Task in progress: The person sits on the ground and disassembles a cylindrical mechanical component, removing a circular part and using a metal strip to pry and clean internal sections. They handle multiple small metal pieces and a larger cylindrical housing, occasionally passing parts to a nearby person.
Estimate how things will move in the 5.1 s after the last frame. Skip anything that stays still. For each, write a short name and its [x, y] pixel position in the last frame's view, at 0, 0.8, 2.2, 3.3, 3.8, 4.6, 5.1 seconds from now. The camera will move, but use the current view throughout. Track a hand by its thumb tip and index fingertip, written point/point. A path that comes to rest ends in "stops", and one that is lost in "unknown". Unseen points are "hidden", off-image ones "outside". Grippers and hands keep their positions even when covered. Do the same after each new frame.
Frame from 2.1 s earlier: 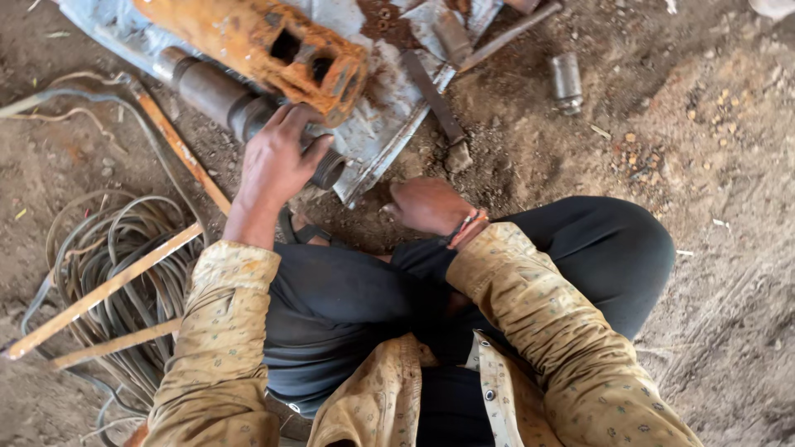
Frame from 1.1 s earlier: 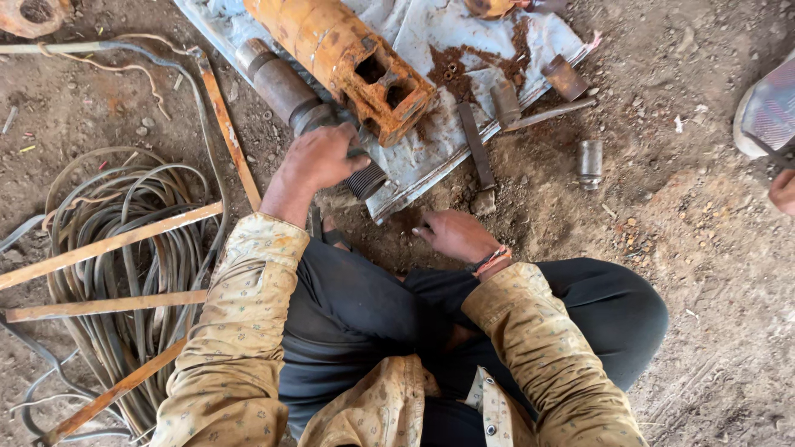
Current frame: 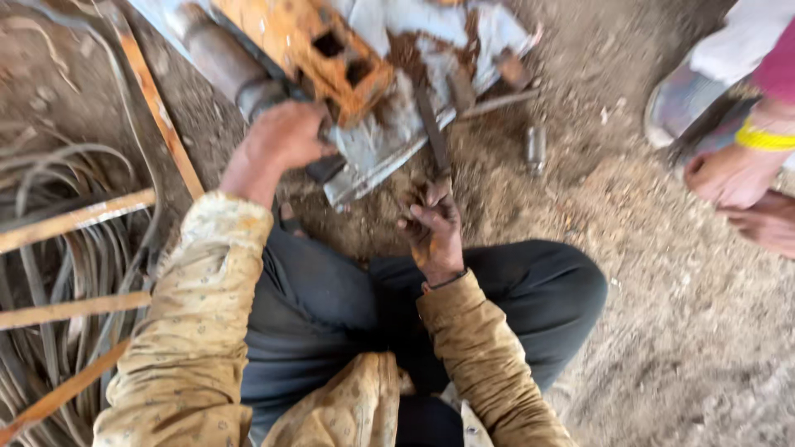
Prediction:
left hand: [332, 151]/[320, 123] [308, 147]/[298, 127] [316, 147]/[305, 122] [331, 128]/[308, 113] [364, 130]/[355, 117] outside outside
right hand: [418, 208]/[431, 200] [409, 197]/[417, 195] [413, 194]/[424, 194] [411, 196]/[422, 194] [396, 193]/[407, 193] [369, 185]/[365, 183] [369, 183]/[371, 181]

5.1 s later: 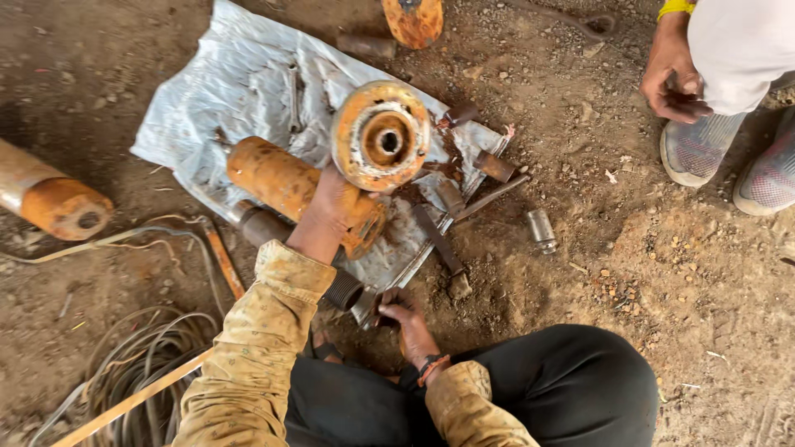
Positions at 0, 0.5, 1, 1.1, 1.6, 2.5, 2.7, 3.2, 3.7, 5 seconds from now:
rusty round impeller disc: [381, 137] [410, 195] [431, 216] [432, 217] [441, 225] [422, 231] [426, 232] [357, 212] [437, 279] [434, 276]
left hand: [363, 143]/[370, 128] [395, 206]/[403, 188] [416, 228]/[417, 208] [418, 228]/[419, 209] [428, 240]/[435, 218] [406, 235]/[414, 219] [411, 238]/[418, 216] [341, 202]/[340, 201] [432, 273]/[423, 267] [427, 271]/[422, 268]
right hand: [384, 305]/[386, 302] [416, 328]/[426, 277] [440, 341]/[458, 282] [441, 343]/[460, 284] [442, 344]/[467, 283] [439, 348]/[451, 292] [442, 346]/[454, 285] [471, 322]/[487, 271] [514, 308]/[535, 257] [521, 301]/[539, 255]

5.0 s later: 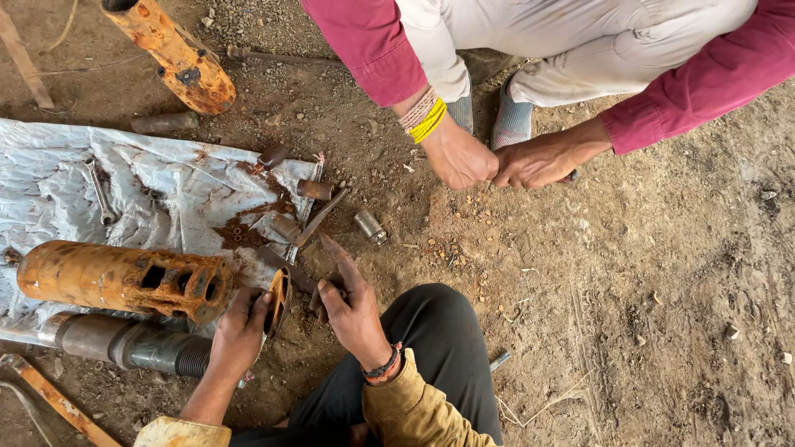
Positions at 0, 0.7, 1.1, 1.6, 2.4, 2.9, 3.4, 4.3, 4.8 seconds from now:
rusty round impeller disc: [277, 300] [278, 295] [307, 305] [315, 302] [317, 304] [272, 271] [193, 181] stops
left hand: [266, 298]/[265, 298] [270, 298]/[256, 287] [307, 313]/[291, 292] [319, 317]/[303, 299] [321, 316]/[304, 296] [270, 265]/[251, 264] [119, 178]/[109, 182] outside outside
right hand: [324, 281]/[327, 240] [341, 275]/[320, 258] [340, 274]/[301, 267] [344, 282]/[314, 276] [347, 280]/[315, 274] [342, 269]/[331, 263] [321, 275]/[308, 272] outside [240, 360]/[245, 359]

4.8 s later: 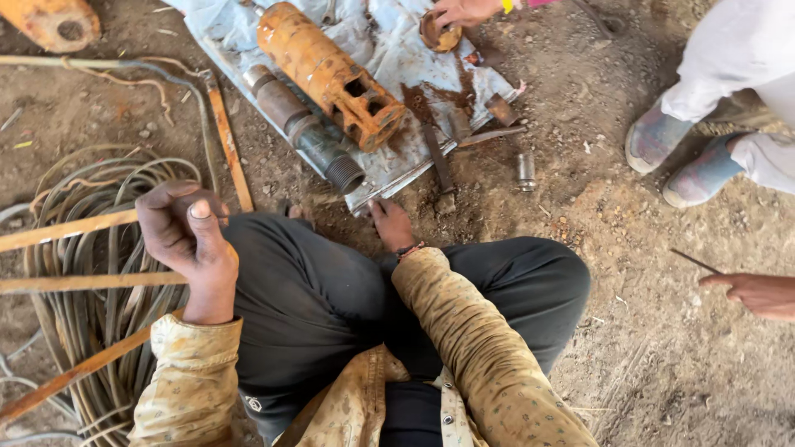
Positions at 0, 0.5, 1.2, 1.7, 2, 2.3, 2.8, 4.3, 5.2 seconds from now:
rusty round impeller disc: [440, 31] [440, 31] [440, 31] [440, 31] [440, 31] [440, 31] [758, 153] [480, 127] [435, 130]
left hand: [201, 205]/[191, 194] [231, 197]/[210, 188] [298, 157]/[288, 142] [343, 207]/[337, 189] [338, 207]/[332, 188] [333, 210]/[331, 189] [335, 202]/[334, 181] [581, 107]/[595, 108] [539, 116]/[554, 120]
right hand: [371, 199]/[368, 202] [366, 202]/[367, 206] [415, 178]/[417, 176] [412, 198]/[409, 189] [412, 193]/[409, 177] [614, 199]/[614, 193] [775, 173]/outside [635, 239]/[633, 189] [656, 224]/[621, 171]

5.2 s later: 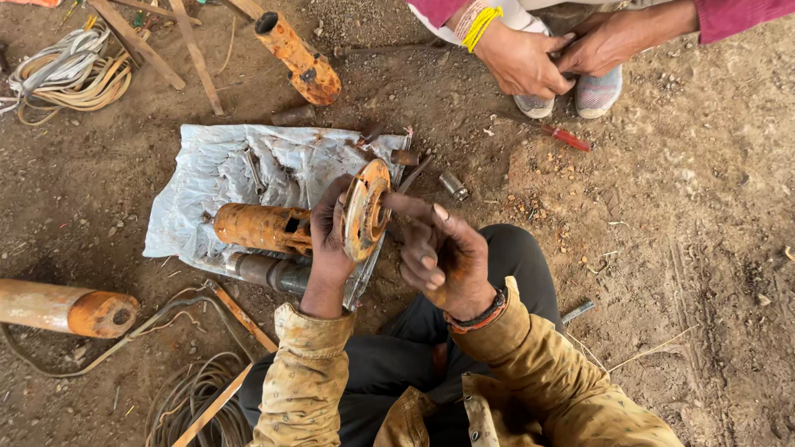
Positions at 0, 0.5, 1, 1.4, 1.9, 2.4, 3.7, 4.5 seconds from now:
rusty round impeller disc: [366, 210] [376, 214] [377, 207] [372, 204] [368, 199] [383, 197] [415, 198] [482, 103]
left hand: [344, 196]/[366, 184] [353, 202]/[376, 188] [353, 198]/[374, 181] [349, 192]/[368, 182] [347, 189]/[364, 181] [376, 186]/[361, 194] [439, 210]/[395, 197] [357, 269]/[346, 268]
right hand: [442, 213]/[393, 201] [429, 207]/[388, 194] [390, 446]/[415, 446] [420, 263]/[403, 293] [410, 339]/[410, 384] [401, 287]/[408, 315] stops

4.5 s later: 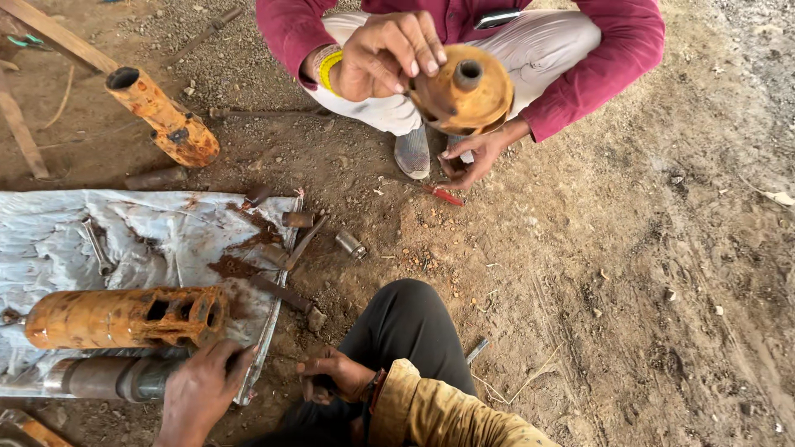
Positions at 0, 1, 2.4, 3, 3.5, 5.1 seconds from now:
left hand: [249, 353]/[234, 354] [256, 375]/[245, 376] [261, 380]/[251, 383] [260, 379]/[250, 380] [261, 381]/[251, 381] [35, 330]/[38, 312]
right hand: [302, 367]/[311, 392] [295, 369]/[305, 392] [296, 368]/[306, 391] [296, 370]/[306, 391] [298, 369]/[306, 391] [142, 346]/[154, 295]

